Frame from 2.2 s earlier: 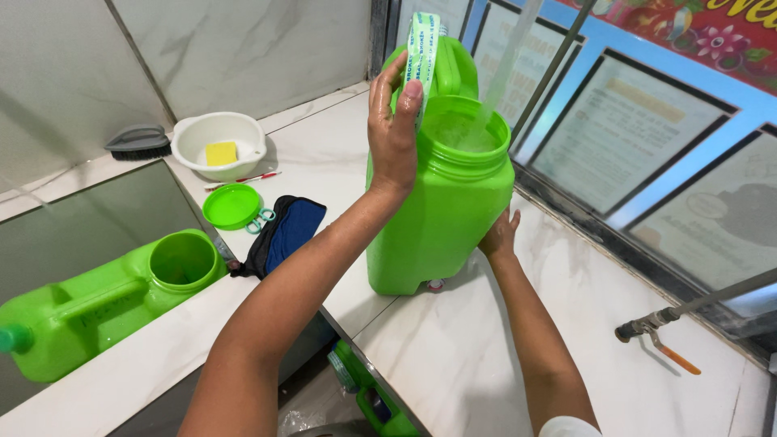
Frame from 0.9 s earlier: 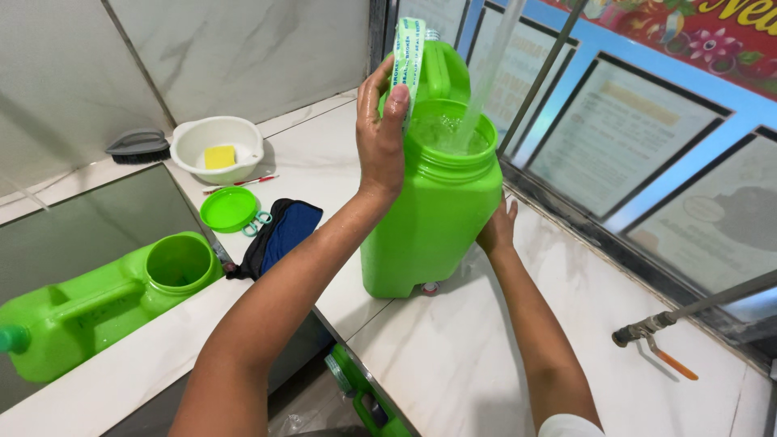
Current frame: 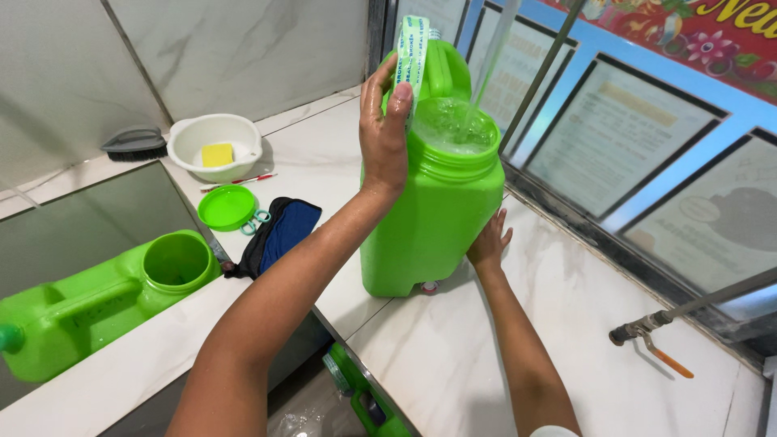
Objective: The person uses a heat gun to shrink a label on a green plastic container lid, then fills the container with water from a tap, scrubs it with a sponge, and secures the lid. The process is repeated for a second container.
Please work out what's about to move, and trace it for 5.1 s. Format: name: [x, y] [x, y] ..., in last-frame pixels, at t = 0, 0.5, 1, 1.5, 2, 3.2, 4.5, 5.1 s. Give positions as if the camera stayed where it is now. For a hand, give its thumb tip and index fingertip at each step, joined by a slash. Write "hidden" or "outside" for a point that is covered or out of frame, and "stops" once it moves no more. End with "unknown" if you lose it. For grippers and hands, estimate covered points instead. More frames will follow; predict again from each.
green lid with printed seal: [412, 63] [408, 63] [409, 63] [457, 86] [453, 122] [453, 130] stops
left hand: [404, 89]/[395, 58] [404, 89]/[396, 58] [403, 88]/[394, 56] [462, 123]/[435, 75] [469, 141]/[457, 117] [415, 109]/[384, 91] [542, 140]/[523, 121] [334, 84]/[351, 60]
right hand: [458, 222]/[487, 192] [451, 205]/[471, 176] [471, 232]/[491, 205] [493, 197]/[507, 189] [484, 119]/[458, 100] [516, 92]/[490, 96] [575, 137]/[533, 108] [473, 268]/[462, 267]

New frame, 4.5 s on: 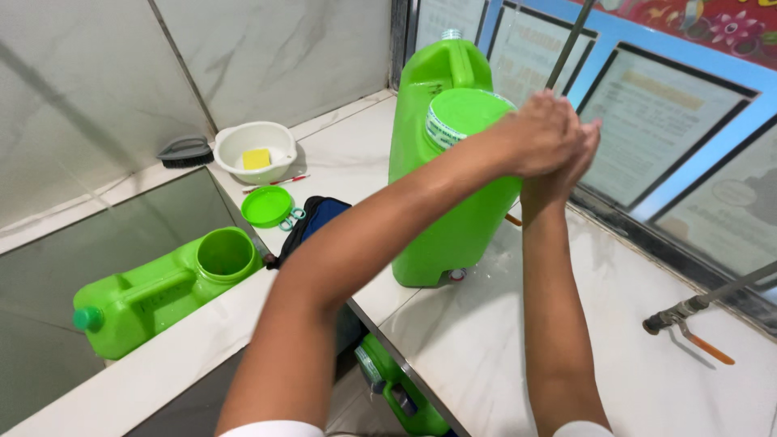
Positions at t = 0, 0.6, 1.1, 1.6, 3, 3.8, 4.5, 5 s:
green plastic jug with pale small cap: [449, 188] [449, 188] [448, 180] [456, 302] hidden outside hidden hidden
green lid with printed seal: [469, 118] [469, 118] [476, 133] [464, 260] hidden outside hidden hidden
left hand: [563, 127]/[545, 112] [363, 88]/[378, 65] [476, 106]/[474, 91] [427, 174]/[433, 161] outside outside outside [262, 362]/[266, 350]
right hand: [598, 124]/[555, 99] [500, 260]/[489, 260] [502, 270]/[476, 253] [508, 381]/[483, 365] outside outside outside [365, 342]/[360, 338]

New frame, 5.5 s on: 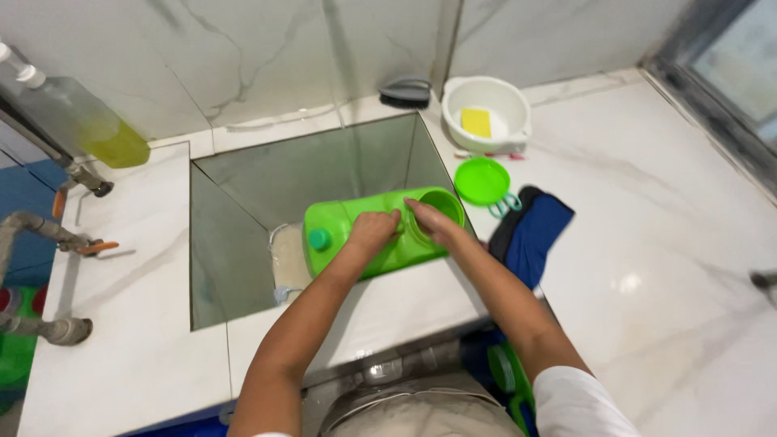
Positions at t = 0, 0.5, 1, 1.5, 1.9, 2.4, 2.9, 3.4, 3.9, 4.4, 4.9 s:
green plastic jug with teal small cap: [382, 233] [341, 210] [336, 207] [344, 204] [293, 213] [237, 176] [237, 192] [228, 163] [226, 158] [309, 200] [318, 204]
left hand: [402, 231]/[395, 213] [348, 200]/[329, 191] [329, 187]/[312, 186] [337, 184]/[323, 182] [283, 231]/[266, 221] [167, 182]/[161, 184] [156, 189]/[132, 208] [137, 149]/[120, 149] [153, 164]/[135, 151] [274, 174]/[267, 173] [323, 156]/[322, 161]
right hand: [397, 188]/[392, 199] [288, 130]/[297, 138] [315, 138]/[314, 141] [334, 116]/[332, 126] [328, 118]/[325, 125] [328, 142]/[327, 149] [331, 133]/[329, 143] [334, 143]/[330, 149] [338, 150]/[332, 155] [318, 98]/[314, 103] [321, 75]/[316, 87]

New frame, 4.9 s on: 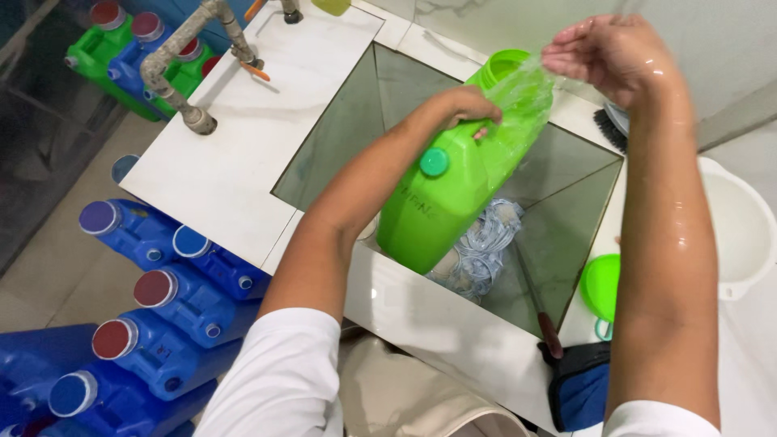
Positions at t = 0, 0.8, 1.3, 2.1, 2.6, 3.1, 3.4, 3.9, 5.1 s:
green plastic jug with teal small cap: [461, 170] [476, 236] [474, 221] [466, 206] [465, 189] [471, 190] [469, 194] [473, 196] [481, 75]
left hand: [506, 125]/[500, 128] [450, 311]/[451, 304] [426, 297]/[434, 294] [456, 242]/[451, 217] [476, 167]/[457, 154] [482, 154]/[470, 144] [490, 167]/[472, 165] [480, 198]/[476, 177] [260, 78]/[264, 78]
right hand: [585, 38]/[567, 48] [470, 221]/[456, 211] [517, 191]/[510, 174] [529, 148]/[507, 145] [544, 82]/[532, 87] [561, 69]/[546, 78] [565, 92]/[537, 107] [533, 91]/[511, 101] [606, 6]/outside

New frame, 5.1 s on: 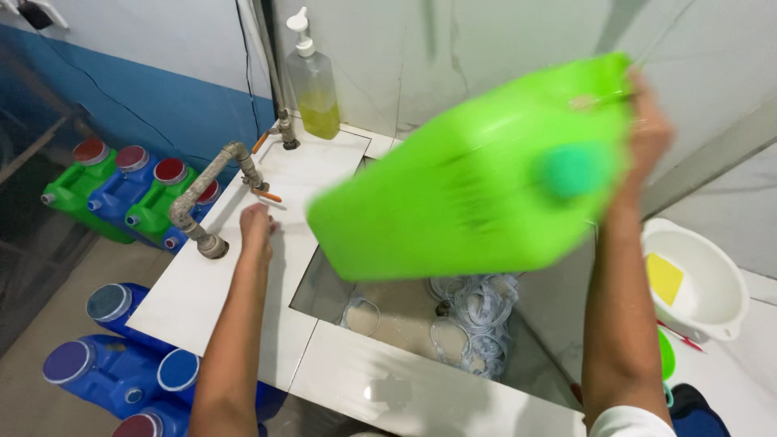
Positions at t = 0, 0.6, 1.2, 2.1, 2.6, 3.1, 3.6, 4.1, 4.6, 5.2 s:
green plastic jug with teal small cap: [474, 182] [570, 235] [567, 242] [566, 226] [531, 210] [530, 207] outside outside outside outside
orange tap lever: [270, 197] [267, 188] [244, 168] [265, 193] [277, 202] stops
left hand: [267, 198]/[268, 197] [263, 168]/[262, 166] [250, 157]/[232, 149] [293, 187]/[274, 169] [428, 211]/[420, 182] [450, 290]/[454, 260] [572, 342]/[591, 259] outside outside outside
right hand: [561, 131]/[614, 89] [491, 246]/[480, 243] [494, 253]/[486, 248] [497, 248]/[490, 240] [522, 249]/[520, 233] [585, 284]/[581, 261] [725, 402]/[705, 380] outside unknown

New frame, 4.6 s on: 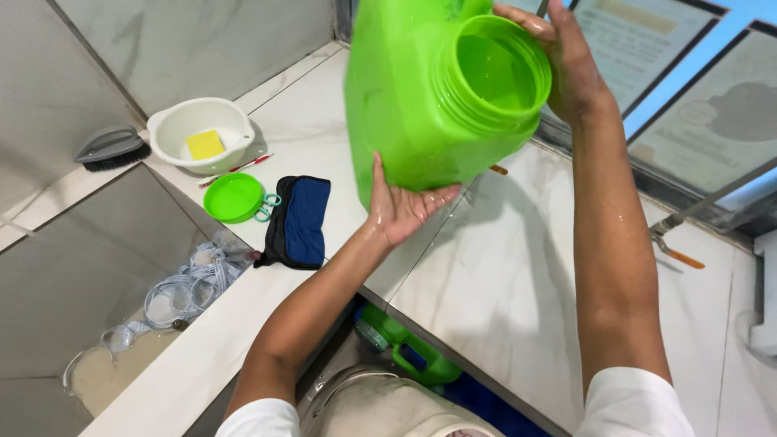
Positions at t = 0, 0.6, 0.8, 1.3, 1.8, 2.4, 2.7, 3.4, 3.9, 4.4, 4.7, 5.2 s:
green plastic jug with teal small cap: [437, 103] [453, 129] [453, 129] [453, 129] [453, 129] [453, 129] [453, 129] [453, 129] [453, 129] hidden hidden hidden
plain green lid: [233, 197] [233, 197] [233, 197] [233, 196] [170, 190] [70, 229] [247, 235] [487, 269] hidden hidden hidden hidden
white plastic basin: [202, 135] [202, 135] [202, 135] [202, 135] [202, 135] [202, 135] [202, 135] [154, 145] [71, 236] [53, 244] outside [59, 264]
yellow sponge: [205, 144] [205, 144] [205, 144] [205, 144] [205, 144] [205, 144] [205, 144] [167, 159] [87, 251] [119, 268] [85, 232] hidden
left hand: [374, 151]/[433, 158] [391, 195]/[433, 222] [383, 202]/[404, 218] [282, 203]/[277, 197] [202, 220]/[207, 211] [98, 231]/[101, 225] [224, 224]/[235, 220] [146, 180]/[135, 169] [67, 270]/[52, 264] [56, 275]/[18, 252] outside [52, 294]/[19, 281]
right hand: outside/[495, 9] [514, 145]/[500, 138] [511, 129]/[495, 120] [513, 201]/[505, 196] [341, 257]/[340, 249] [221, 251]/[209, 234] [259, 234]/[256, 209] [420, 270]/[438, 264] [77, 268]/[73, 236] [118, 271]/[104, 255] [82, 224]/[65, 233] [35, 223]/[72, 229]

